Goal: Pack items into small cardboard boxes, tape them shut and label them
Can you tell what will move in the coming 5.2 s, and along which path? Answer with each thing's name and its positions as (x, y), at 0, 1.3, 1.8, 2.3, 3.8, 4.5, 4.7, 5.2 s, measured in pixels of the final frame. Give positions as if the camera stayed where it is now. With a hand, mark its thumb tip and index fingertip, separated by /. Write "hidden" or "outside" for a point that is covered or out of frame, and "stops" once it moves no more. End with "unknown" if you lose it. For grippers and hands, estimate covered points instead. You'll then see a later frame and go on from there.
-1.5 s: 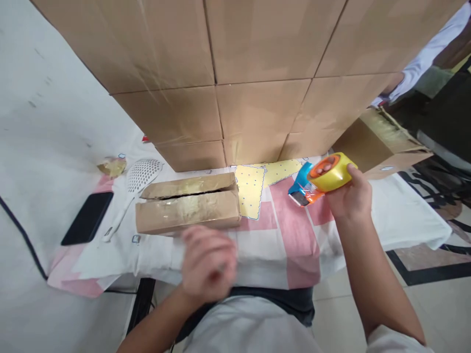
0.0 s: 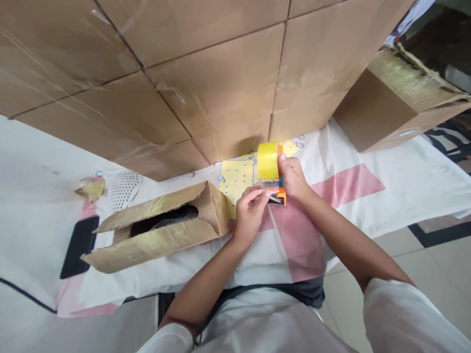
orange and blue tape dispenser with yellow roll: (272, 173) (297, 161) (289, 176) (332, 151) (314, 159) stops
strip of clear tape: hidden (287, 206) (286, 213) (288, 213) (194, 304) hidden (124, 252) (49, 270)
left hand: (269, 192)/(272, 191) (285, 206)/(284, 208) (284, 208)/(278, 220) (279, 207)/(283, 209) (220, 271)/(216, 228) (177, 246)/(133, 221) (179, 246)/(117, 226) (178, 244)/(127, 222)
right hand: (281, 154)/(281, 176) (322, 126)/(299, 145) (304, 136)/(291, 154) (366, 122)/(337, 130) (228, 254)/(243, 269) (132, 310)/(157, 312) (165, 216)/(173, 225) (133, 229)/(152, 233)

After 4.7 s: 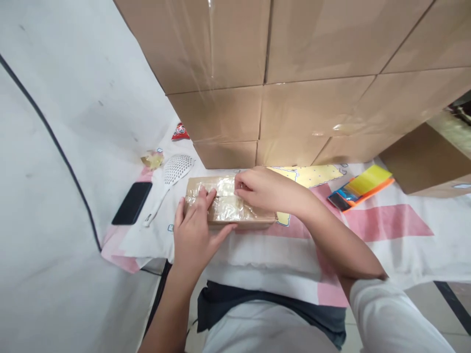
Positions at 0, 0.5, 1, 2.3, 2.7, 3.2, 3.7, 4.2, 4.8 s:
small taped cardboard box: (230, 202) (230, 198) (230, 199) (229, 189) stops
strip of clear tape: (232, 201) (226, 193) (226, 197) (206, 192) stops
left hand: (234, 222)/(207, 186) (234, 220)/(210, 187) (233, 220)/(225, 197) (233, 238)/(244, 242) (304, 244)/(315, 227) (284, 209)/(272, 188) (282, 209)/(272, 191) (281, 212)/(275, 193) unknown
right hand: (241, 191)/(245, 200) (234, 188)/(243, 197) (232, 186)/(239, 191) (285, 158)/(289, 171) (305, 177)/(302, 170) (296, 185)/(291, 177) (296, 181)/(290, 171) (300, 176)/(294, 175) (303, 181)/(297, 180)

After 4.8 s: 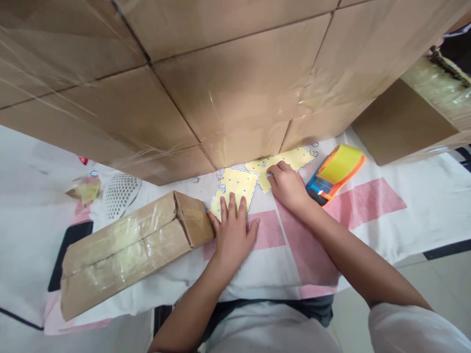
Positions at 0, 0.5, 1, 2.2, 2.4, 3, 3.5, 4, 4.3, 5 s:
small taped cardboard box: (134, 252) (134, 252) (134, 252) (134, 252) (134, 252) (147, 239) (148, 239) (145, 238) stops
small blue and white label sticker: hidden (257, 185) (247, 206) (245, 220) (222, 215) (202, 218) (198, 216) stops
right hand: (272, 176)/(267, 174) (262, 190)/(255, 187) (255, 204)/(250, 203) (244, 213)/(245, 217) (221, 209)/(221, 214) (202, 211)/(201, 216) (197, 215)/(198, 209) (209, 228)/(196, 230) (211, 226)/(198, 227) (210, 225)/(198, 226)

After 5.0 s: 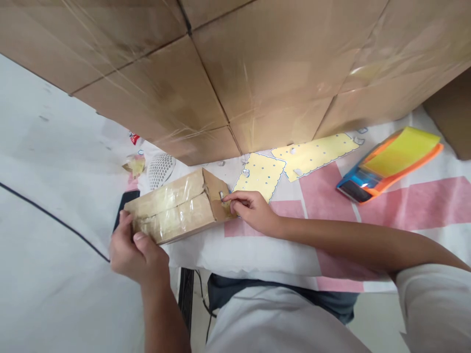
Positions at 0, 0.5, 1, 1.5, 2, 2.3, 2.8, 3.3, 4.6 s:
right hand: (233, 205)/(222, 204) (231, 206)/(220, 197) (229, 210)/(216, 191) (226, 213)/(215, 194) (229, 209)/(217, 200) (231, 209)/(217, 204) (225, 200)/(220, 201) (231, 200)/(217, 200) (226, 198)/(216, 193)

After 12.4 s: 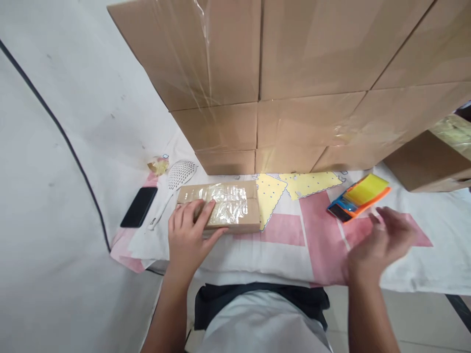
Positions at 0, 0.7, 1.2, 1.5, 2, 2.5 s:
orange and blue tape dispenser with yellow roll: (359, 197) (346, 193) (312, 198) (309, 202) (313, 207) (308, 202)
left hand: (223, 224)/(213, 202) (220, 219)/(210, 198) (291, 236)/(287, 212) (302, 211)/(304, 218) (311, 215)/(313, 222) (301, 211)/(306, 219)
right hand: (375, 223)/(388, 215) (351, 190)/(361, 207) (330, 187)/(325, 206) (323, 197)/(321, 213) (310, 198)/(310, 206) (304, 193)/(302, 198)

